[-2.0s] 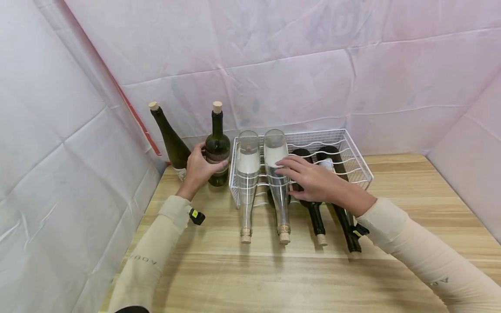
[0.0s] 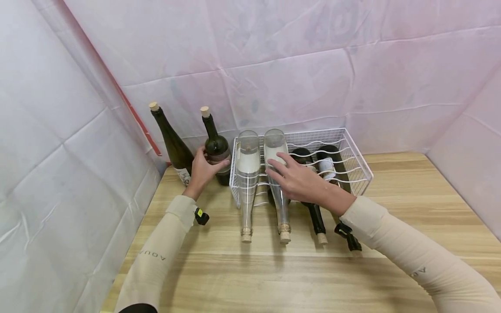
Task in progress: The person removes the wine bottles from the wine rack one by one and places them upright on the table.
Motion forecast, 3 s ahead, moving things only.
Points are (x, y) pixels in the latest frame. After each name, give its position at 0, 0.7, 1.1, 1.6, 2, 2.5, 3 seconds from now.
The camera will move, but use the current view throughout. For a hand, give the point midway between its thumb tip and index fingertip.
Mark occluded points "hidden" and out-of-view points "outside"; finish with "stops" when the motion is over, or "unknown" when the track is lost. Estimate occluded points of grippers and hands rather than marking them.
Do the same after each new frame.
clear corked glass bottle: (278, 178) (278, 178) (278, 179) (279, 178) (280, 177) (282, 174) (284, 170)
left hand: (225, 152) (224, 152) (222, 153) (219, 153) (217, 153) (213, 150) (212, 150)

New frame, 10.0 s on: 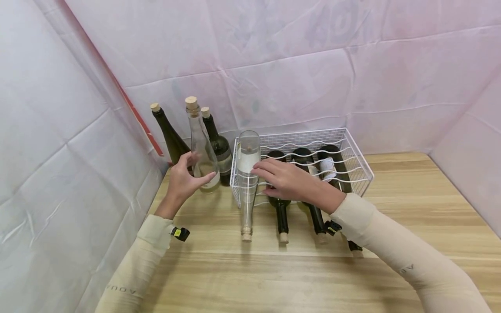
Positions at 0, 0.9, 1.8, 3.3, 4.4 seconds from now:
clear corked glass bottle: (201, 151) (197, 163) stops
clear corked glass bottle: (248, 179) (248, 179) (248, 179) (248, 179) (256, 172)
left hand: (210, 164) (208, 173) (206, 172) (202, 171) (198, 169)
right hand: (264, 183) (254, 190) (249, 183) (249, 181) (258, 173)

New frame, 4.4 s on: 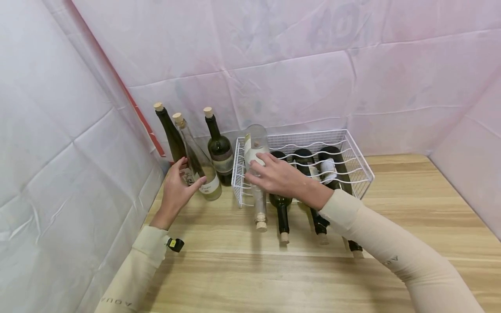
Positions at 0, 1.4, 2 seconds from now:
clear corked glass bottle: (258, 171) (275, 160) (284, 156)
left hand: (200, 169) (204, 163) (226, 155)
right hand: (260, 173) (279, 155) (282, 154)

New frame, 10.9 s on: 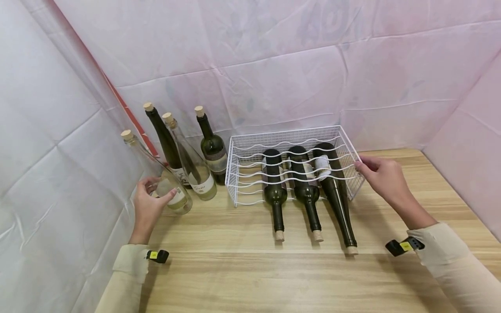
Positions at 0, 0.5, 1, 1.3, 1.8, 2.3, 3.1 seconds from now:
left hand: (170, 185) (170, 185) (165, 184) (160, 183) (161, 185) (200, 193) (253, 208)

